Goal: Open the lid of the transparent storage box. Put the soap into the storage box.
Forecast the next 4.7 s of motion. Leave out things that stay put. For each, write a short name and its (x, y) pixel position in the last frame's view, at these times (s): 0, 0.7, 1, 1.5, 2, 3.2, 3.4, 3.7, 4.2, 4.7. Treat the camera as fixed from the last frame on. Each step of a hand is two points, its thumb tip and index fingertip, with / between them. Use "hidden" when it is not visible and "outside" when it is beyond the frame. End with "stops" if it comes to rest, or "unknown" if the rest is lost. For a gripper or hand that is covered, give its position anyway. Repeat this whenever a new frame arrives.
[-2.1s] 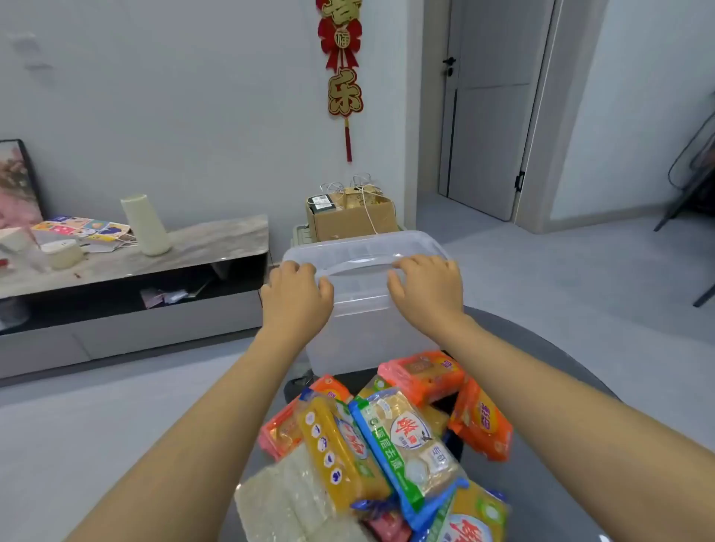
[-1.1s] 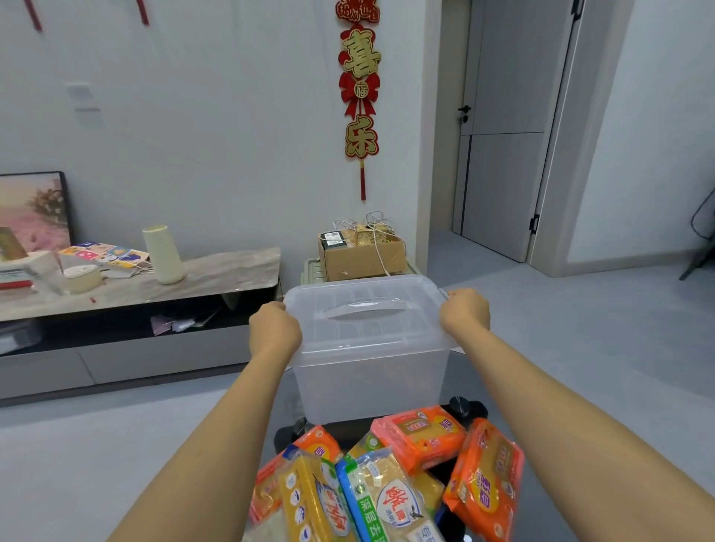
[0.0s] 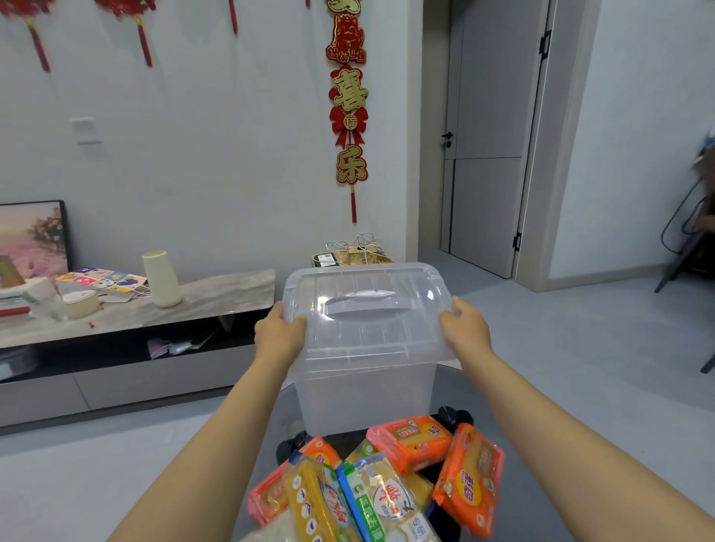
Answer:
transparent box lid: (369, 311) (563, 432) (620, 484) (634, 532) (568, 525) outside stops
orange soap bar: (469, 478) (469, 478) (469, 478) (494, 469) (520, 473) (440, 394) (409, 379) (387, 375) (379, 379) (358, 357)
orange soap bar: (410, 441) (410, 441) (410, 441) (410, 441) (410, 441) (410, 441) (410, 441) (409, 444) (400, 440) (428, 370)
left hand: (299, 316)/(291, 306) (495, 426)/(463, 392) (559, 495)/(511, 465) (498, 504)/(469, 444) (523, 496)/(484, 425) (448, 415)/(409, 350) (419, 396)/(374, 334) (401, 387)/(362, 332) (393, 389)/(354, 338) (376, 358)/(330, 314)
right hand: (447, 310)/(443, 299) (679, 469)/(699, 462) outside outside outside (443, 388)/(445, 376) (432, 382)/(424, 368) (423, 488)/(398, 427) (420, 455)/(401, 416) (433, 361)/(428, 344)

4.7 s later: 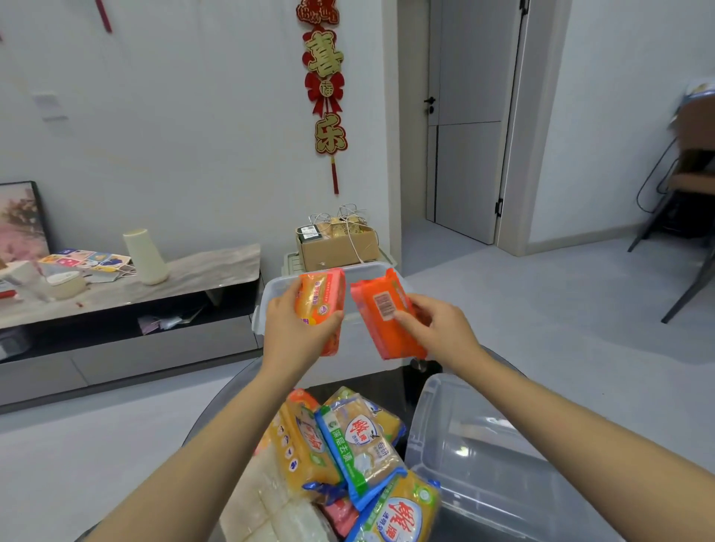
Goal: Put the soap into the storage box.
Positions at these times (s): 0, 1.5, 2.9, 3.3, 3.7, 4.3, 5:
orange soap bar: (321, 305) (335, 327) (341, 339) (348, 349) stops
orange soap bar: (388, 316) (378, 336) stops
yellow soap bar: (304, 449) (304, 449) (304, 449) (304, 449) (304, 449) (314, 467) (306, 398)
soap bar in blue-green wrapper: (359, 444) (359, 444) (359, 444) (359, 444) (359, 444) (354, 442) (359, 374)
left hand: (342, 309)/(300, 273) (351, 318)/(338, 320) (351, 320)/(347, 318) (360, 281)/(350, 293) (348, 266)/(354, 284) (317, 414)/(323, 390) (305, 383)/(306, 384)
right hand: (393, 309)/(391, 296) (379, 280)/(365, 281) (383, 280)/(367, 280) (382, 279)/(368, 279) (384, 282)/(370, 275) (350, 451)/(369, 424) (373, 368)/(363, 368)

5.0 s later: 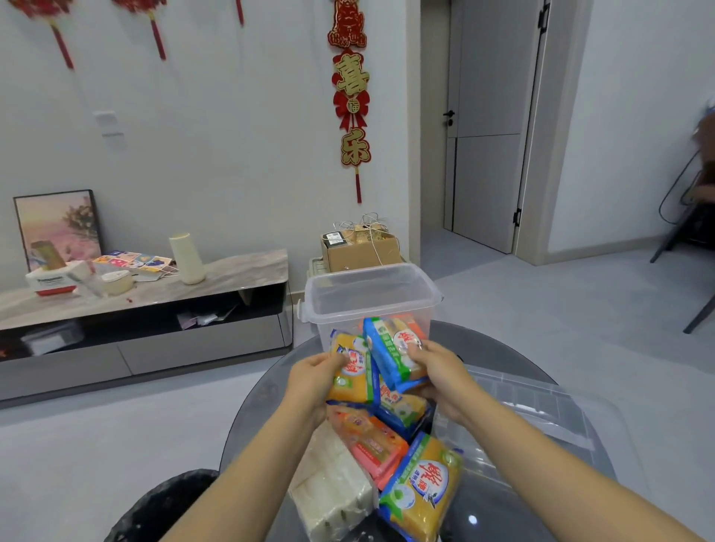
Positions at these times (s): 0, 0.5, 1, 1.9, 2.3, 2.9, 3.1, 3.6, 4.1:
yellow soap bar: (352, 369) (361, 282) (387, 314) (378, 330) (382, 323) (370, 325) (371, 325) (377, 327) (377, 327)
soap bar in blue-green wrapper: (397, 350) (394, 269) (407, 318) (405, 313) (407, 318) (397, 318) (399, 322) (405, 323) (405, 323)
left hand: (348, 361)/(349, 361) (359, 271)/(349, 268) (367, 302)/(361, 303) (370, 293)/(358, 304) (377, 293)/(369, 315) (361, 293)/(364, 306) (363, 290)/(361, 303) (372, 277)/(365, 294) (379, 268)/(383, 281)
right hand: (406, 348)/(397, 349) (407, 264)/(397, 255) (400, 294)/(399, 296) (403, 296)/(404, 301) (400, 297)/(403, 300) (400, 307)/(394, 296) (399, 302)/(401, 303) (391, 280)/(394, 296) (400, 272)/(391, 274)

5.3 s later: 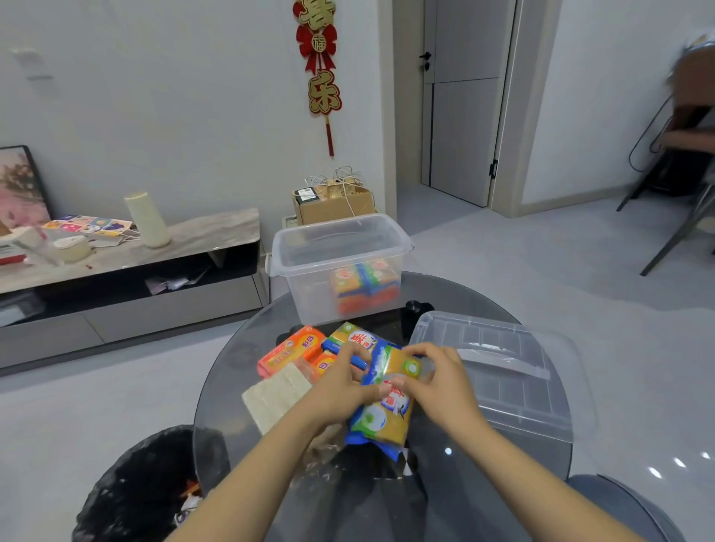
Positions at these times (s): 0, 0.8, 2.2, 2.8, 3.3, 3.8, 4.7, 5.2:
yellow soap bar with blue ends: (387, 400) (318, 336) (315, 228) (317, 280) (318, 285) (312, 278) stops
yellow soap bar with blue ends: (357, 342) (362, 345) (329, 246) (321, 296) (320, 300) stops
orange soap bar: (290, 352) (290, 352) (290, 352) (290, 352) (290, 352) (290, 352) (302, 344) (306, 345)
orange soap bar: (324, 365) (324, 365) (324, 365) (324, 365) (324, 365) (324, 365) (342, 384) (350, 374)
left hand: (390, 383)/(372, 363) (315, 321)/(313, 330) (311, 213)/(317, 224) (315, 249)/(309, 255) (312, 234)/(302, 251) (292, 224)/(300, 226) (311, 355)/(293, 339) (318, 351)/(286, 344)
right hand: (393, 378)/(399, 351) (354, 366)/(368, 351) (321, 221)/(317, 223) (324, 264)/(323, 269) (329, 252)/(327, 259) (325, 226)/(315, 232) (332, 394)/(343, 384) (350, 361)/(357, 361)

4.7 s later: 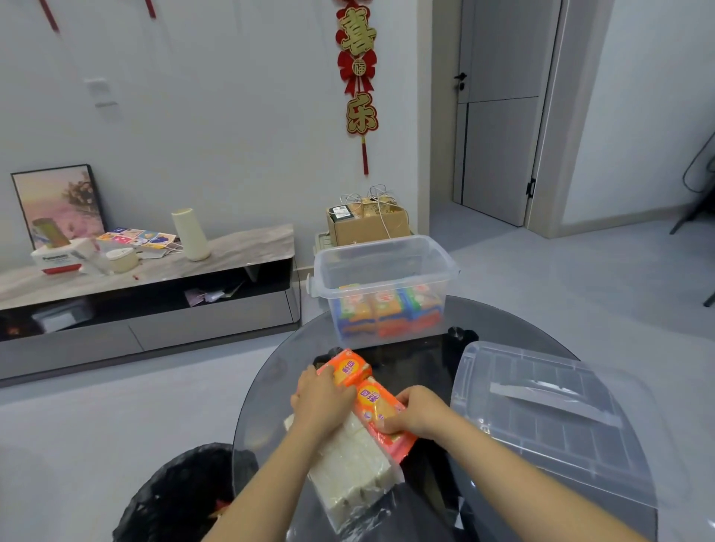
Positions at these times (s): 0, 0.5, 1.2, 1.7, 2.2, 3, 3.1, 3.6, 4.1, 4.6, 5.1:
orange soap bar: (342, 370) (344, 370) (362, 333) (401, 353) (410, 321) (387, 301) (386, 302) (389, 302) (384, 300) (386, 302) (385, 292)
orange soap bar: (383, 416) (391, 407) (424, 358) (432, 325) (408, 288) (386, 281) (387, 280) (418, 290) (417, 292) (420, 293) (417, 288)
left hand: (352, 384)/(333, 364) (359, 378)/(325, 368) (387, 338)/(361, 315) (389, 322)/(408, 329) (411, 273)/(418, 278) (381, 239)/(395, 265) (385, 242)/(396, 264) (404, 237)/(417, 267) (391, 249)/(410, 268) (386, 254)/(397, 263) (354, 317)/(372, 312)
right hand: (376, 428)/(386, 417) (393, 392)/(399, 392) (442, 346)/(443, 344) (455, 316)/(441, 308) (426, 272)/(412, 273) (393, 276)/(402, 279) (392, 274)/(400, 277) (415, 263)/(423, 273) (414, 277)/(415, 279) (414, 265)/(407, 267) (391, 316)/(380, 307)

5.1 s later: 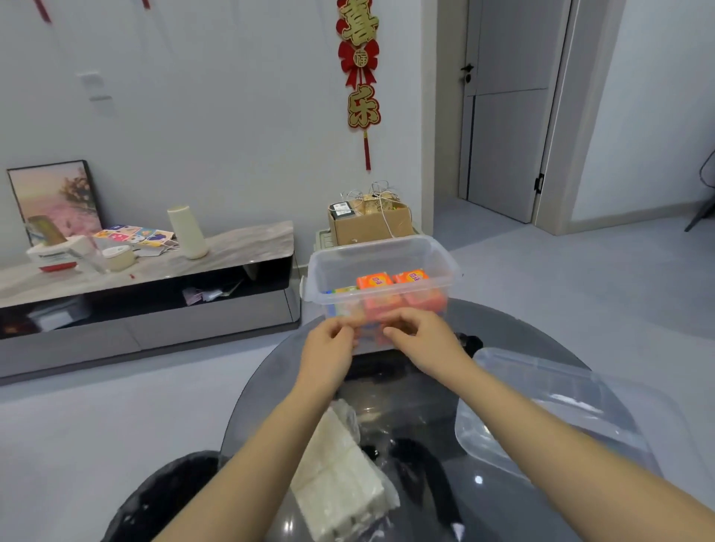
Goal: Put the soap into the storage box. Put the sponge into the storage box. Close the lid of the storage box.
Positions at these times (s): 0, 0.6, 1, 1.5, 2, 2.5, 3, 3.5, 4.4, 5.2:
transparent box lid: (570, 422) (570, 422) (570, 422) (570, 422) (570, 422) (570, 422) (570, 422) (555, 424) (461, 339) (378, 269)
white sponge pack: (338, 478) (334, 484) (336, 456) (351, 245) (349, 274) (348, 285) stops
left hand: (346, 329)/(366, 323) (311, 467)/(279, 428) (325, 444)/(333, 414) (345, 244)/(347, 238) (337, 260)/(339, 263) (350, 275)/(353, 282) (397, 305)/(404, 286) (493, 430)/(479, 410) (377, 324)/(369, 323) (315, 273)/(315, 286)
right hand: (386, 327)/(375, 317) (346, 455)/(353, 480) (354, 433)/(342, 403) (362, 239)/(368, 218) (357, 270)/(358, 277) (363, 279)/(378, 289) (416, 302)/(404, 290) (549, 442)/(542, 412) (481, 339)/(475, 315) (448, 258)/(437, 257)

